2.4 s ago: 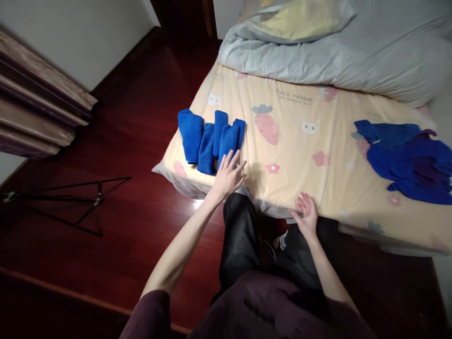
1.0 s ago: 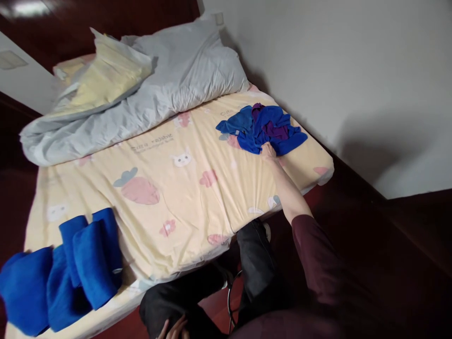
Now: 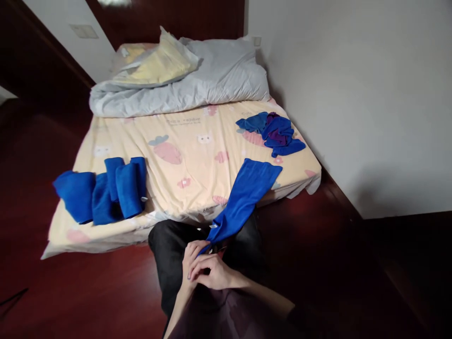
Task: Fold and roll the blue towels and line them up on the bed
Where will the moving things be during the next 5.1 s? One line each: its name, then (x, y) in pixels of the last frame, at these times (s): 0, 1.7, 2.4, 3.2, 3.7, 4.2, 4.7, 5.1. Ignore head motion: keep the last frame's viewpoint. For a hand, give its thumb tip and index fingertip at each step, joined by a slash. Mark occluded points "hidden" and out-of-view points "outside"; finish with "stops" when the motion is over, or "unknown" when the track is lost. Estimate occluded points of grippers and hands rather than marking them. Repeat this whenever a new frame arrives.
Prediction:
blue towel: (244, 198) (168, 257) (193, 216) (203, 145) (216, 177) stops
left hand: (205, 252)/(209, 243) (60, 315)/(74, 300) (60, 250)/(66, 244) (97, 153)/(91, 151) (153, 213)/(157, 215) (156, 205)/(162, 208) (161, 173)/(158, 171) (164, 166)/(153, 170)
right hand: (192, 279)/(189, 284) (270, 192)/(266, 194) (310, 179)/(306, 178) (286, 137)/(286, 133) (273, 181)/(272, 182) (276, 179)/(271, 179) (259, 156)/(262, 152) (256, 151)/(259, 149)

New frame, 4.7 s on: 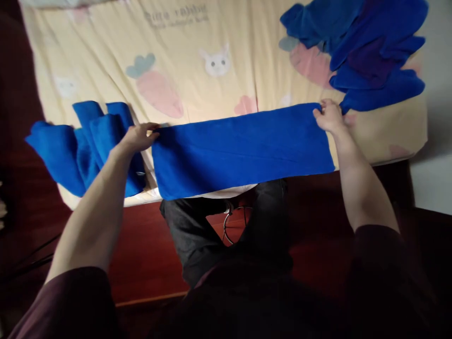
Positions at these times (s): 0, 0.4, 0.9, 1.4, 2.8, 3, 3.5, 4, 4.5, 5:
blue towel: (244, 151) (240, 149) (234, 137) stops
left hand: (158, 132)/(155, 127) (158, 122)/(147, 125) (170, 116)/(158, 102) (178, 122)/(165, 107) (229, 145)/(226, 131) (206, 153)/(198, 138) unknown
right hand: (314, 110)/(322, 101) (312, 99)/(317, 95) unknown

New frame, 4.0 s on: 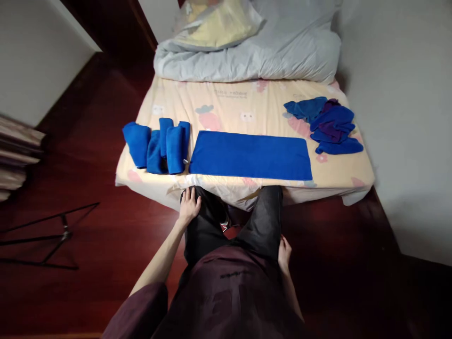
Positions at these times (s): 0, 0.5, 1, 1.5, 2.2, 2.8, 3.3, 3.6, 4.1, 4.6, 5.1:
right hand: (284, 237)/(279, 233) (262, 202)/(269, 192) (261, 196)/(265, 184) (262, 196)/(262, 188) (258, 201)/(256, 198) (232, 226)/(231, 223) (236, 200)/(238, 191) (244, 192)/(245, 184) (247, 180)/(245, 176) (252, 176)/(250, 174) (250, 177)/(250, 176)

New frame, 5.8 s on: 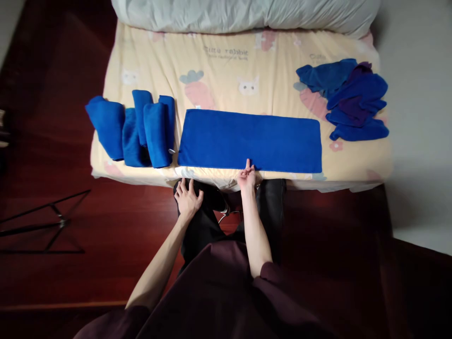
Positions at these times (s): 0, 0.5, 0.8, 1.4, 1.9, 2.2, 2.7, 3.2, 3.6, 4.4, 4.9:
blue towel: (251, 141) (251, 141) (251, 141) (253, 142) (252, 142) (253, 141) (259, 138) (295, 140) (279, 140) (209, 182) (195, 224)
left hand: (199, 191)/(191, 180) (243, 134)/(246, 135) (252, 118)/(255, 116) (259, 118)/(254, 119) (256, 115)/(255, 111) (256, 114)/(259, 109) (260, 104)/(264, 99) (275, 46)/(269, 38) unknown
right hand: (252, 166)/(249, 160) (251, 168)/(249, 163) (251, 169)/(250, 165) (250, 170)/(249, 163) (250, 171)/(250, 164) (249, 169)/(249, 165) (263, 171)/(259, 182) (345, 176)/(354, 175) (441, 131)/(445, 116) (394, 162)/(405, 161) (371, 197)/(410, 195)

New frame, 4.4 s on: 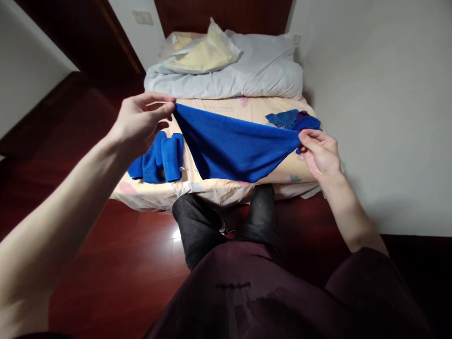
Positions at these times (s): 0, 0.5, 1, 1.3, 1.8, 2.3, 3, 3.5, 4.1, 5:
blue towel: (234, 145) (232, 156) (234, 165) (230, 134) (235, 136) (234, 161) (234, 163) stops
left hand: (180, 107)/(172, 102) (171, 125)/(166, 120) (185, 134)/(181, 134) (198, 91)/(187, 90) (207, 144)/(203, 144) (213, 178)/(208, 177) (213, 178)/(207, 178) (215, 150)/(209, 149) (209, 142)/(208, 142) (210, 143)/(209, 141)
right hand: (295, 131)/(304, 134) (296, 147)/(309, 146) (286, 141)/(297, 143) (269, 106)/(280, 107) (263, 146)/(269, 149) (253, 177)/(260, 176) (255, 177)/(261, 175) (251, 155)/(255, 156) (249, 141)/(251, 143) unknown

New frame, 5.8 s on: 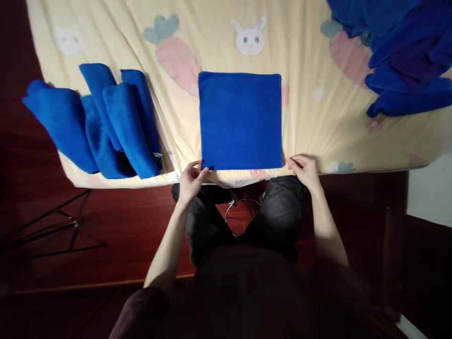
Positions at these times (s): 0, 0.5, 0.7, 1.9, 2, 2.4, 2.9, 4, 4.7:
blue towel: (242, 121) (241, 123) (242, 129) stops
left hand: (208, 167)/(203, 163) (207, 165)/(205, 170) (206, 172)/(205, 174) (217, 161)/(216, 148) (227, 144)/(222, 129) (227, 98)/(217, 83) (238, 149)/(236, 132) (208, 197)/(209, 184) (209, 183)/(216, 173)
right hand: (285, 160)/(286, 162) (277, 165)/(285, 160) (280, 169)/(290, 165) (277, 155)/(281, 142) (262, 141)/(267, 123) (251, 101)/(257, 83) (251, 149)/(253, 133) (269, 183)/(271, 169) (279, 174)/(273, 167)

